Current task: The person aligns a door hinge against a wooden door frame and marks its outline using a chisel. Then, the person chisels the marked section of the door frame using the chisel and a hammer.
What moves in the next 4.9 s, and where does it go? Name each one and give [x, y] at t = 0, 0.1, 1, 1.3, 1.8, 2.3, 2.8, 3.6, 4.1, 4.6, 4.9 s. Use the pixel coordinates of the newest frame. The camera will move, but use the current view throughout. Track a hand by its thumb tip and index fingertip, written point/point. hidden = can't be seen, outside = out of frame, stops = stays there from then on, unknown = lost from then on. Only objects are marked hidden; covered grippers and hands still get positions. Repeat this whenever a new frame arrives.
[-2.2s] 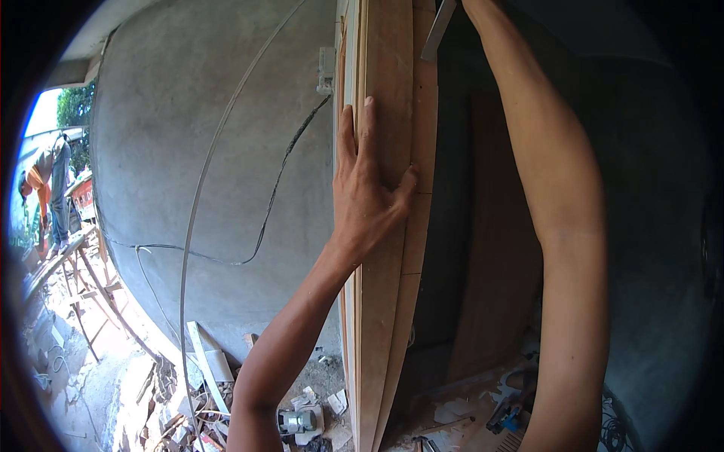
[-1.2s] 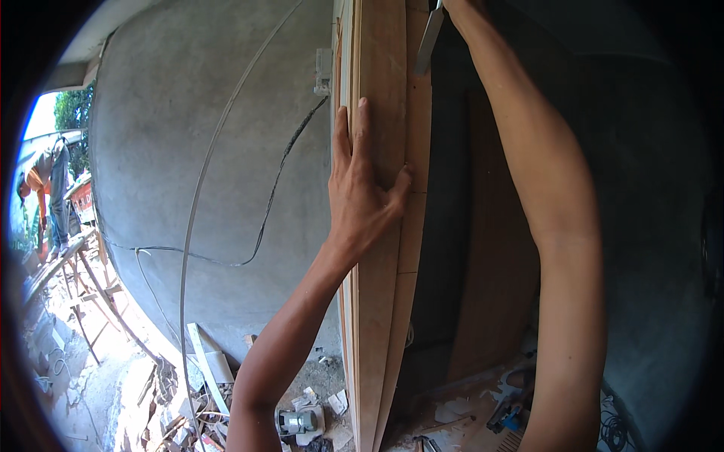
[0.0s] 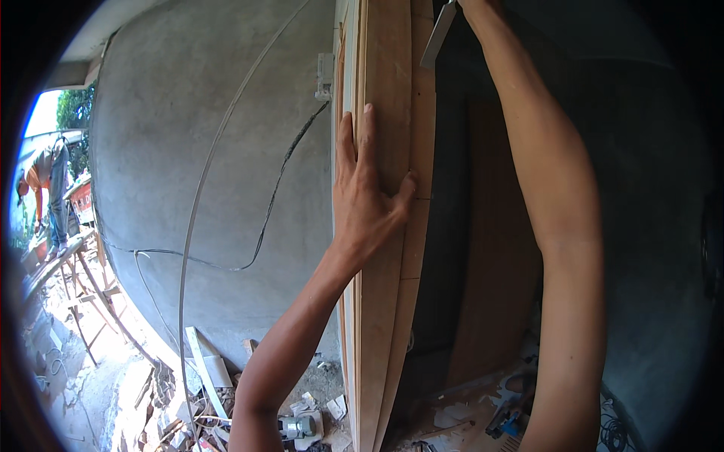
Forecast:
blue-handled chisel: [447, 16] [433, 24] [443, 19] [444, 18] [440, 19] [438, 19] [435, 22] [426, 18] [443, 20] [549, 266] [465, 406]
right hand: outside outside outside outside outside outside outside outside outside [606, 201]/[582, 191] [443, 412]/[454, 406]

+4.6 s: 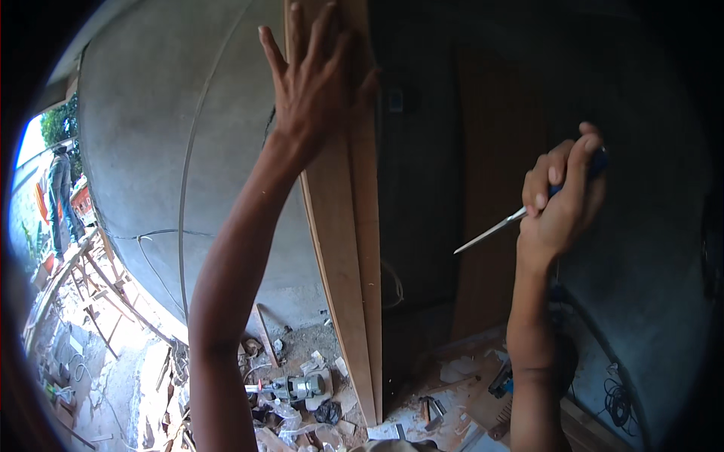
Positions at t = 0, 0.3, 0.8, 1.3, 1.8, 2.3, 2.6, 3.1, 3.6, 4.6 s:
blue-handled chisel: [529, 209] [451, 361] [444, 450] outside outside outside outside [336, 416] [265, 266] [296, 76]
steel door hinge: [385, 432] [385, 432] [385, 432] [385, 432] [385, 432] [395, 450] [418, 433] [435, 84] [384, 12] outside
right hand: [595, 137]/[567, 126] [426, 367]/[440, 361] [429, 450]/[437, 444] [408, 451]/outside [385, 438]/[399, 432] outside [413, 440]/[417, 434] [423, 78]/[431, 70] [356, 3]/[371, 2] outside

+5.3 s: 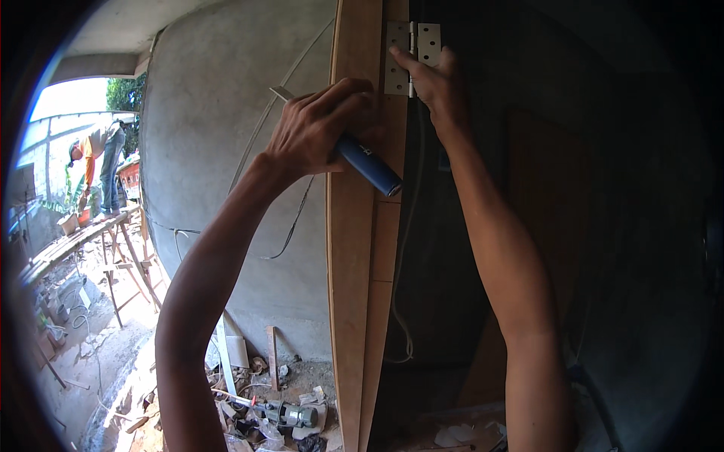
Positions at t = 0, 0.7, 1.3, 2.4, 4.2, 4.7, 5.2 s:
blue-handled chisel: [339, 144] [360, 48] [366, 138] [344, 440] outside outside outside
steel door hinge: [413, 59] [409, 57] [412, 69] [420, 410] outside outside outside
left hand: [374, 132]/[367, 106] [370, 46]/[380, 11] [365, 128]/[397, 96] [363, 433]/[364, 432] outside outside outside
right hand: [390, 46]/[412, 55] [392, 49]/[406, 49] [393, 60]/[418, 66] [424, 399]/[408, 399] outside outside outside

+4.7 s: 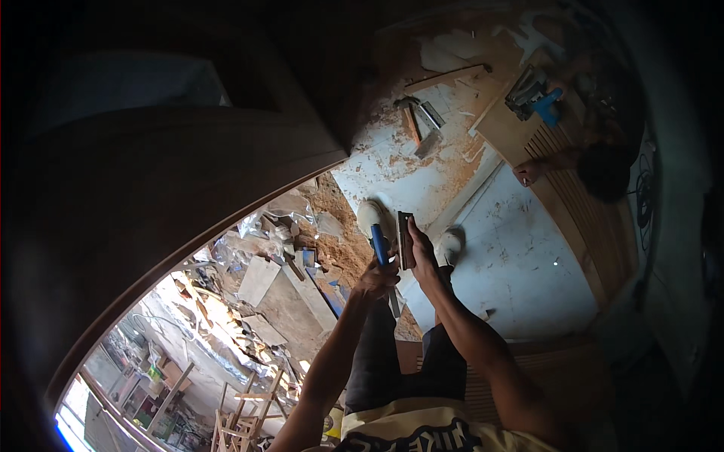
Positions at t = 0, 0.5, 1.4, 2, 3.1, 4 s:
blue-handled chisel: [385, 266] [383, 256] [387, 239] [383, 270] hidden hidden
steel door hinge: [405, 240] [398, 169] [386, 162] stops
claw hammer with wooden handle: [412, 122] [412, 122] [393, 119] [411, 232] outside [448, 392]
left hand: [390, 258]/[391, 250] [390, 238]/[393, 244] [395, 223]/[397, 232] [391, 265]/[387, 259] unknown
right hand: [415, 214]/[398, 228] [396, 170]/[403, 171] [400, 136]/[401, 132] [412, 235]/[419, 233] [430, 354]/[440, 347] [455, 319]/[452, 318]

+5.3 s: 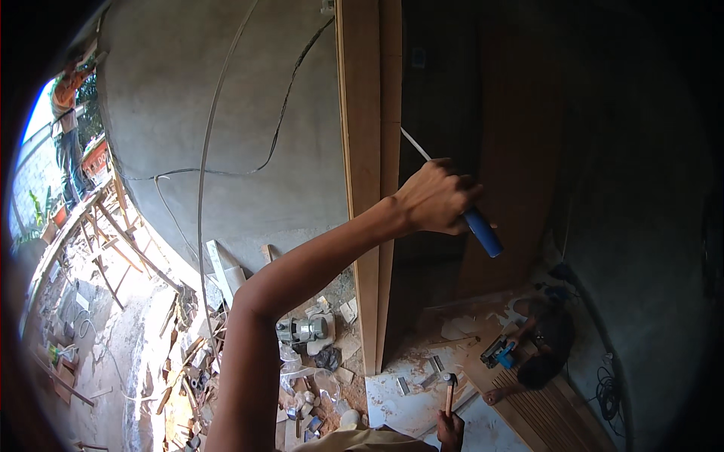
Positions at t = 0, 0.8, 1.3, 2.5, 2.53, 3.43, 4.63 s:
blue-handled chisel: [452, 192] [452, 167] [457, 15] [468, 85] [468, 84] [388, 28] hidden
claw hammer with wooden handle: [449, 400] [447, 399] [449, 397] [448, 397] [448, 396] [444, 390] [443, 383]
left hand: [484, 224]/[457, 199] [492, 200]/[464, 163] [509, 32]/[477, 17] [506, 90]/[479, 81] [507, 90]/[477, 82] outside outside/[410, 11]
right hand: [438, 410]/[437, 419] [438, 409]/[438, 418] [438, 407]/[438, 416] [437, 403]/[436, 411] [437, 403]/[436, 411] [432, 403]/[435, 410] [434, 392]/[435, 399]

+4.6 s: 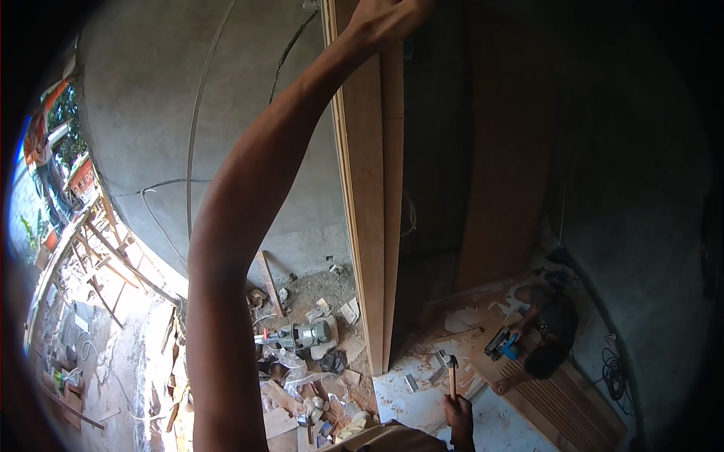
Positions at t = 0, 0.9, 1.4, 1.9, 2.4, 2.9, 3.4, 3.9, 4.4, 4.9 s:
blue-handled chisel: hidden outside [402, 4] [408, 6] [399, 6] outside outside outside outside [406, 5]
claw hammer with wooden handle: [452, 383] [492, 253] [556, 43] [545, 34] [633, 56] [659, 204] [647, 233] [643, 235] [630, 186] [570, 33]
left hand: outside outside outside/[433, 16] [453, 5]/[437, 20] [441, 4]/[419, 24] outside outside outside outside/[431, 13] [443, 9]/[444, 14]
right hand: [444, 392]/[445, 400] [502, 271]/[486, 272] [584, 94]/[536, 90] [562, 76]/[555, 35] [622, 95]/[621, 52] [652, 227]/[650, 187] [641, 254]/[637, 221] [639, 257]/[635, 223] [622, 214]/[619, 175] [579, 65]/[586, 37]

